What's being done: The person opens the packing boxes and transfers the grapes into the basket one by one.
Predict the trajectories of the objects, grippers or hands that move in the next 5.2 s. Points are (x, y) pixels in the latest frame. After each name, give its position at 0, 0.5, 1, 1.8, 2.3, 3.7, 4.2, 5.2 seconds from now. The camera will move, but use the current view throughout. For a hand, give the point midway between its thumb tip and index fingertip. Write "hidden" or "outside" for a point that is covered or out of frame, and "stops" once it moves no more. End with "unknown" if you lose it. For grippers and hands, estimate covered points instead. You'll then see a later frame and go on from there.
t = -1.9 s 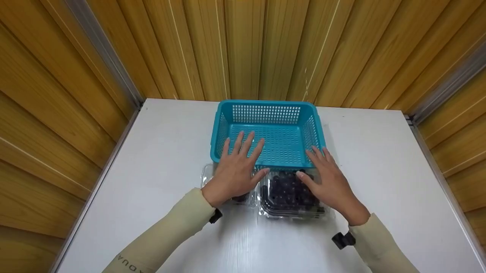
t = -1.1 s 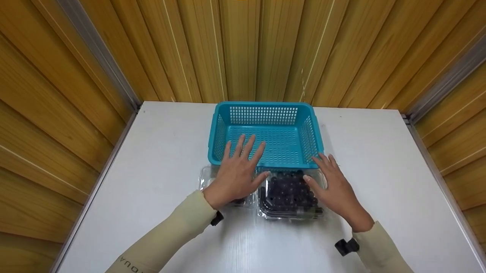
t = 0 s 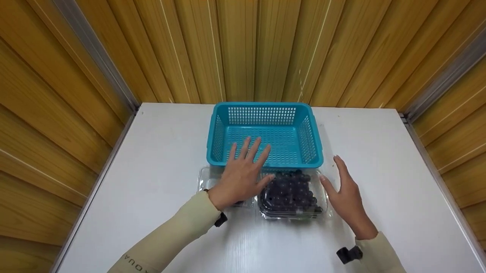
right hand: (332, 167) (334, 171) (335, 177) (331, 183) (330, 185) (329, 191) stops

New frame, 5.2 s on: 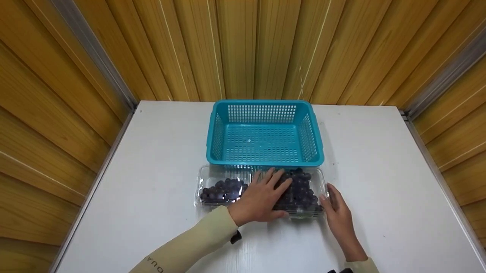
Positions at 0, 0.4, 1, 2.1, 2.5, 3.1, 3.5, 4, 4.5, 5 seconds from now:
right hand: (329, 191) (330, 192) (330, 191) (327, 196) (324, 200) (324, 202) (325, 202) (328, 200) stops

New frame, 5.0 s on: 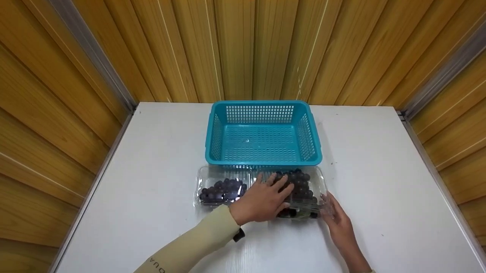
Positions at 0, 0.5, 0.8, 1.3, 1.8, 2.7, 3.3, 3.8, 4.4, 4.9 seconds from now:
left hand: (296, 197) (297, 195) (297, 195) (298, 194) (299, 193) (296, 185) (299, 179) (300, 175) (300, 170) (302, 167)
right hand: (329, 201) (330, 202) (331, 203) (332, 205) (331, 207) (332, 212) stops

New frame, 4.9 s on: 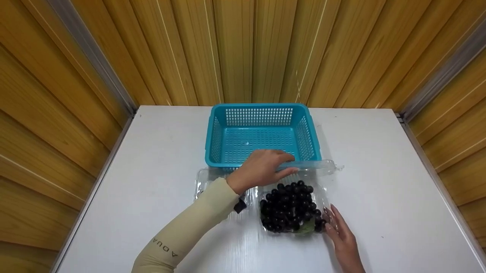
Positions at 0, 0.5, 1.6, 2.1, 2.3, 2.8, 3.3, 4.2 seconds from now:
left hand: (301, 169) (301, 162) (305, 201) (308, 214) (307, 211) (308, 194) (308, 184) (303, 170)
right hand: (333, 215) (334, 217) (335, 212) (338, 205) (339, 203) (332, 209) (333, 214) (334, 218)

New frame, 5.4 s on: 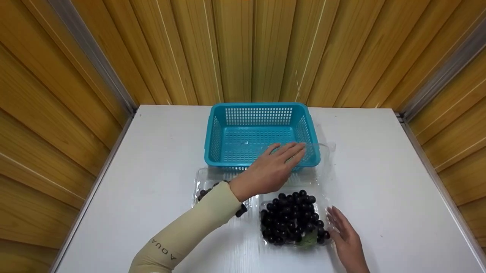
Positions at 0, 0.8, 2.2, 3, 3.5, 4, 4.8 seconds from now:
left hand: (303, 165) (304, 204) (290, 236) (306, 222) (309, 225) (312, 224) (309, 218)

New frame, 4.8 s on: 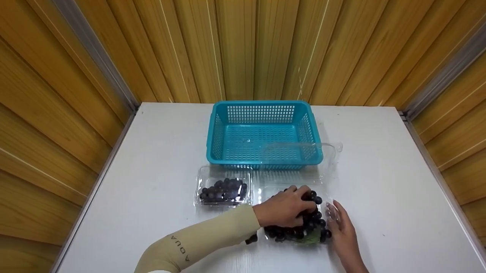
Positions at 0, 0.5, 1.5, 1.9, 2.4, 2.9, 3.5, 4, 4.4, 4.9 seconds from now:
dark grape bunch with green leaf: (297, 216) (298, 213) (301, 205) (302, 201) (302, 199) (303, 194) (302, 188) (300, 183) (294, 182) (284, 176)
left hand: (311, 217) (312, 215) (311, 207) (311, 203) (311, 202) (310, 196) (309, 190) (305, 186) (299, 184) (289, 180)
right hand: (336, 210) (336, 211) (340, 208) (340, 208) (338, 213) (350, 208) (354, 196) (350, 187) (348, 183) (345, 182)

